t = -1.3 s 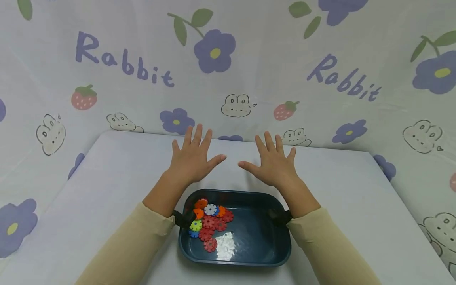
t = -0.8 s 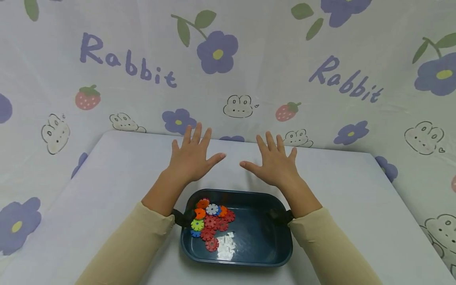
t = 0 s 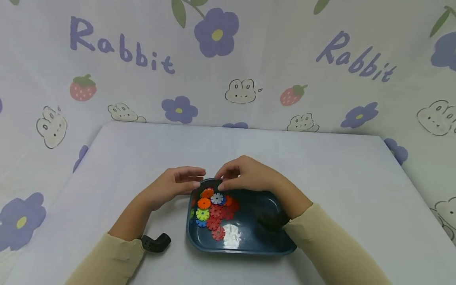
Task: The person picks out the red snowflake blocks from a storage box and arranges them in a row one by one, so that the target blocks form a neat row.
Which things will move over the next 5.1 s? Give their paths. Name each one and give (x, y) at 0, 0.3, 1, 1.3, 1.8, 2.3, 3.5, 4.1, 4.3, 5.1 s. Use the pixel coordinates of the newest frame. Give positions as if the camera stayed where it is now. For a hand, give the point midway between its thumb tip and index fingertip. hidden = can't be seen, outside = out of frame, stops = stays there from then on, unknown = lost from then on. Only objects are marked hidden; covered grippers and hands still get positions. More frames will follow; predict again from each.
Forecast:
red snowflake block: hidden hidden (212, 222) (214, 222) (210, 215) (207, 208) (225, 153) stops
left hand: (209, 174) (209, 182) stops
right hand: (222, 180) (214, 206) (215, 218) (218, 218) (210, 211) (208, 204) (225, 150) (216, 182) (217, 199) (217, 205)

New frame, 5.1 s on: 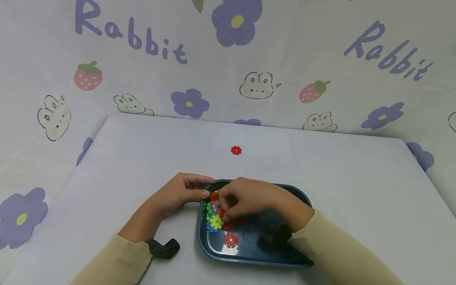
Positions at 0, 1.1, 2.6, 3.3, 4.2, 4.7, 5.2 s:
red snowflake block: (223, 212) (221, 209) (247, 151) stops
red snowflake block: (231, 240) (231, 240) (231, 240) (231, 240) (231, 240) (230, 241) (221, 234)
left hand: (219, 184) (219, 183) (218, 185) (218, 184) (217, 184) (215, 190) (212, 192)
right hand: (229, 209) (225, 205) (246, 151) (260, 135) (232, 225) (230, 232) (227, 225)

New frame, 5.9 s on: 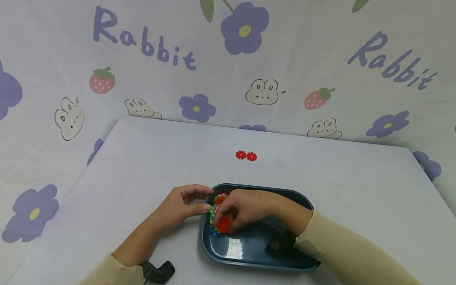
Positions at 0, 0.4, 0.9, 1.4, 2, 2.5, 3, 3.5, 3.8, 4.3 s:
red snowflake block: (224, 226) (225, 225) (261, 145) (268, 154) (262, 158) stops
red snowflake block: hidden hidden hidden hidden hidden hidden (246, 219) (245, 213) (232, 218) (228, 214)
right hand: (226, 221) (227, 219) (258, 150) (264, 154) (260, 158) (271, 145) (252, 208) (251, 210) (236, 216) (227, 209)

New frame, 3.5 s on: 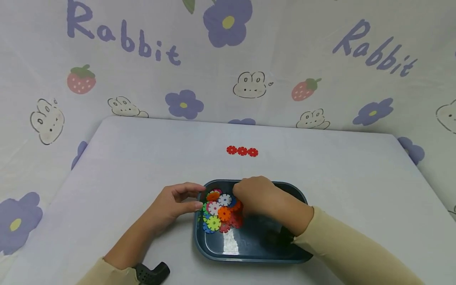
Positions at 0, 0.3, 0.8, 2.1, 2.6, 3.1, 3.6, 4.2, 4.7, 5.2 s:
red snowflake block: (237, 207) (225, 214) (220, 210) (284, 130) (271, 145) (264, 154) stops
right hand: (243, 205) (228, 211) (219, 205) (277, 132) (267, 145) (261, 151) (262, 151) (293, 128) (233, 193) (232, 211)

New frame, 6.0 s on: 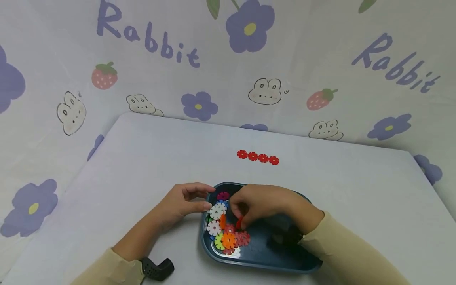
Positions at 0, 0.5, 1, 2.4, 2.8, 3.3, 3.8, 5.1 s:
red snowflake block: (239, 222) (236, 208) (253, 188) (286, 161) stops
right hand: (241, 215) (236, 205) (253, 185) (282, 158) (282, 158) (299, 142) (249, 191) (234, 220)

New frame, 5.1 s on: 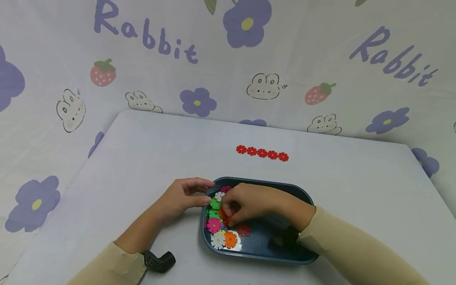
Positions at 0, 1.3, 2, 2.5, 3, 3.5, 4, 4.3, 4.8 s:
red snowflake block: (228, 220) (258, 174) (303, 146) (296, 156) stops
right hand: (233, 214) (259, 171) (297, 146) (292, 154) (291, 155) (291, 155) (297, 141) (265, 171) (246, 201)

